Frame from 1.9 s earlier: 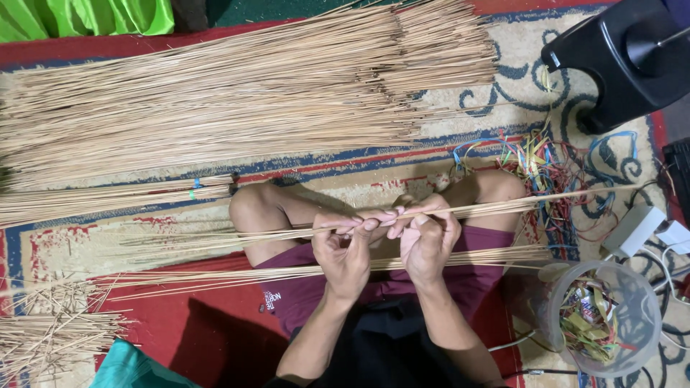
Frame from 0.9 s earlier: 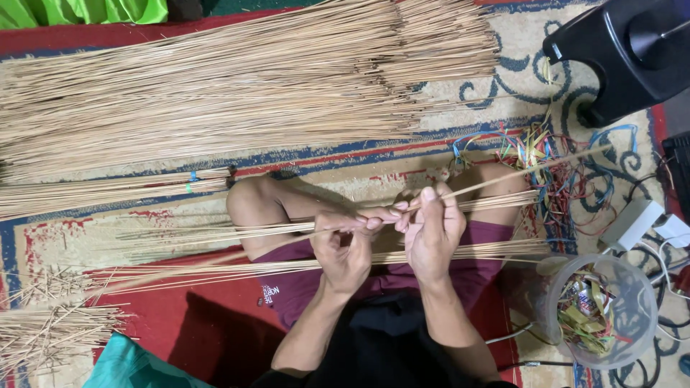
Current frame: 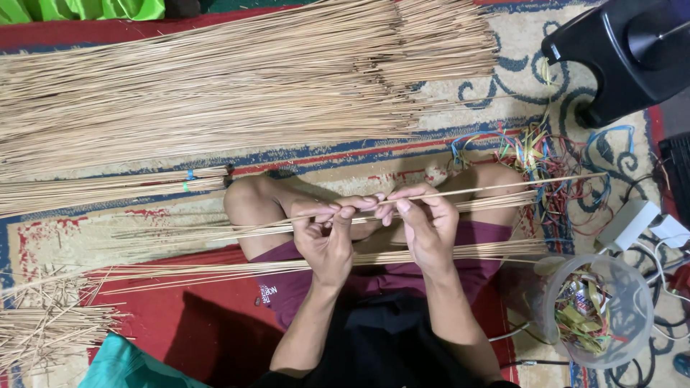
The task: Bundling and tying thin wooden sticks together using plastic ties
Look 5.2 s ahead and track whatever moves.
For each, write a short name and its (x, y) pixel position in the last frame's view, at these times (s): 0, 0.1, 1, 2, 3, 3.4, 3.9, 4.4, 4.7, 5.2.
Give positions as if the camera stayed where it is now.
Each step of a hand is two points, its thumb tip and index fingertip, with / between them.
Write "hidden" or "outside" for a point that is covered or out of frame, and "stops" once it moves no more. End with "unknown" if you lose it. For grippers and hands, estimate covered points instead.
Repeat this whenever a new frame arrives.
long thin wooden stick: (302, 218) (301, 218) (306, 258) (301, 212) (298, 211) (294, 203) (294, 204) (295, 204) (297, 205) (289, 210)
left hand: (356, 198)/(338, 206) (359, 198)/(340, 206) (382, 214)/(372, 226) (338, 197)/(323, 203) (344, 194)/(327, 202) (371, 200)/(338, 186) (369, 205)/(337, 184) (384, 205)/(375, 186) (365, 193)/(373, 203) (369, 195)/(376, 193)
right hand: (400, 201)/(389, 196) (398, 204)/(389, 198) (411, 187)/(402, 202) (376, 204)/(370, 218) (395, 204)/(382, 187) (404, 188)/(385, 190) (407, 188)/(389, 190) (410, 188)/(393, 186) (412, 189)/(394, 190) (396, 189)/(389, 189)

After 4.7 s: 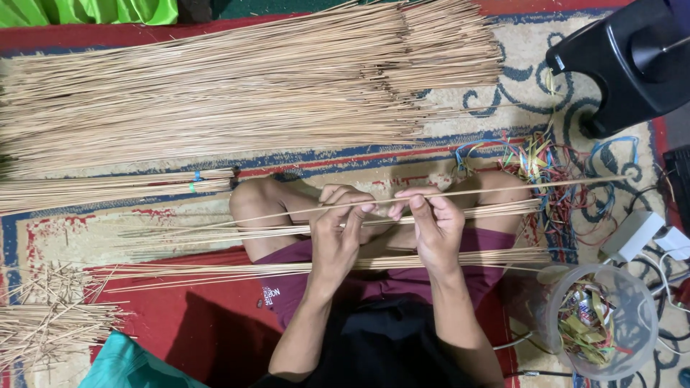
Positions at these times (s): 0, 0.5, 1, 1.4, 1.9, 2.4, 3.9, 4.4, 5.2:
long thin wooden stick: (302, 210) (294, 215) (290, 211) (278, 213) (260, 216) (258, 208) (253, 231) (256, 218) (253, 226)
left hand: (369, 199)/(376, 209) (373, 202)/(379, 200) (376, 199)/(363, 203) (363, 200)/(343, 208) (378, 199)/(336, 187) (366, 195)/(328, 184) (378, 209)/(361, 216) (366, 202)/(350, 207) (343, 197)/(328, 205)
right hand: (415, 197)/(398, 197) (399, 196)/(393, 197) (399, 195)/(391, 195) (398, 198)/(395, 196) (439, 185)/(428, 177) (419, 193)/(427, 170) (410, 208)/(413, 207) (413, 203)/(404, 192) (380, 214)/(380, 210)

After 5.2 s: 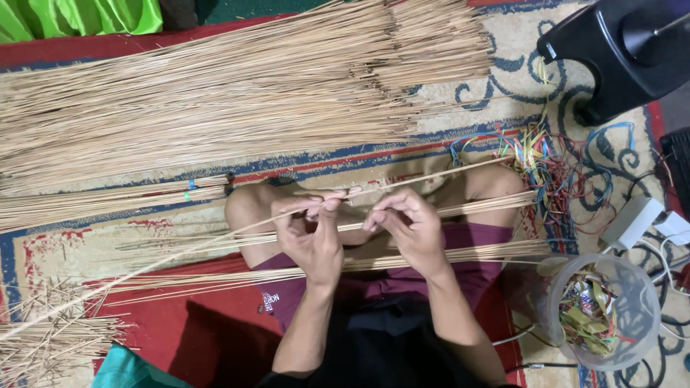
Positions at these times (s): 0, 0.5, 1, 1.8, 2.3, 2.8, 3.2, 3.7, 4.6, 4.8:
long thin wooden stick: (243, 230) (245, 230) (265, 268) (268, 280) (257, 217) (257, 216) (263, 207) (261, 209) (278, 198) (282, 183)
left hand: (333, 196)/(319, 205) (353, 202)/(337, 209) (384, 222)/(373, 233) (386, 222)/(378, 230) (354, 197)/(338, 202) (358, 194)/(341, 197) (358, 190)/(341, 194) (364, 191)/(346, 194) (361, 195)/(340, 183) (340, 187)/(320, 175)
right hand: (372, 212)/(373, 208) (398, 207)/(392, 200) (425, 204)/(422, 204) (427, 178)/(413, 198) (409, 209)/(406, 179) (408, 190)/(399, 197) (389, 200)/(384, 212) (373, 220)/(371, 230) (442, 176)/(430, 178) (455, 172)/(444, 174)

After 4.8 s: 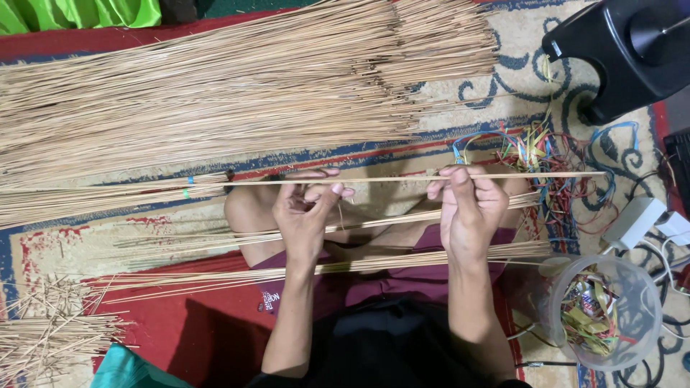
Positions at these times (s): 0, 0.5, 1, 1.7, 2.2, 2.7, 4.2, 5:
long thin wooden stick: (282, 182) (265, 188) (261, 214) (237, 201) (210, 197) (203, 216) (178, 213) (167, 219)
left hand: (341, 186)/(322, 175) (347, 186)/(343, 179) (389, 199)/(369, 198) (361, 190)/(335, 187) (335, 186)/(318, 186) (353, 187)/(335, 185) (315, 195)/(305, 200) (364, 193)/(346, 199)
right hand: (459, 172)/(448, 174) (415, 185)/(414, 182) (420, 183)/(417, 192) (424, 191)/(413, 190) (394, 196)/(387, 193) (441, 179)/(429, 180) (394, 203)/(395, 195) (407, 190)/(400, 211)

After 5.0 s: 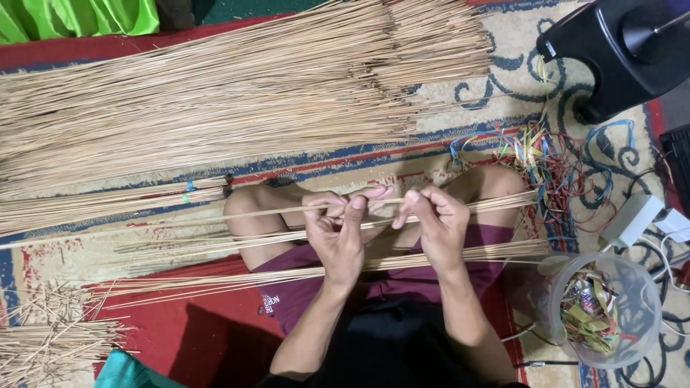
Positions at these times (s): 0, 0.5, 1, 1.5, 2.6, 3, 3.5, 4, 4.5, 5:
long thin wooden stick: (167, 223) (168, 212) (169, 206) (169, 234) (181, 242) (177, 230) (177, 234) (181, 235) (187, 232) (218, 221)
left hand: (361, 194)/(344, 201) (355, 192)/(340, 197) (345, 188)/(330, 193) (346, 191)/(331, 198) (334, 192)/(349, 193) (323, 190)/(339, 188) (324, 182)/(338, 181) (326, 183)/(338, 183) (343, 188)/(350, 184) (338, 194)/(334, 183)
right hand: (405, 191)/(398, 212) (397, 205)/(394, 208) (394, 197)/(391, 196) (408, 188)/(395, 185) (403, 190)/(393, 196) (387, 207)/(380, 216) (375, 226)/(373, 240) (374, 231)/(373, 243) (399, 196)/(396, 153) (431, 159)/(418, 163)

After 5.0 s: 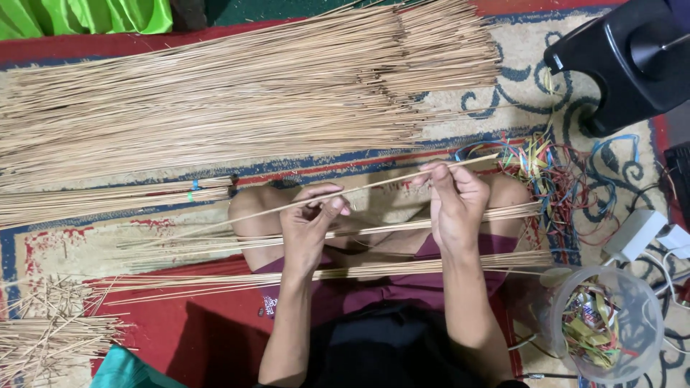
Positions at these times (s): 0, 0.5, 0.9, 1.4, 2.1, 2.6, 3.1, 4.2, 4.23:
long thin wooden stick: (226, 222) (238, 183) (234, 181) (245, 171) (223, 182) (213, 176) (194, 192) (174, 181) (173, 185)
left hand: (346, 199)/(342, 188) (310, 181)/(312, 182) (334, 189)/(326, 151) (322, 180)/(334, 197) (323, 171)/(344, 176) (322, 175)/(333, 179) (356, 186)/(353, 181) (355, 184)/(334, 177) (352, 183)/(332, 179)
right hand: (439, 168)/(427, 171) (463, 164)/(451, 168) (458, 165)/(447, 168) (453, 165)/(442, 169) (409, 187)/(407, 184) (416, 182)/(401, 178) (395, 195)/(390, 197) (419, 189)/(386, 181) (421, 186)/(396, 176)

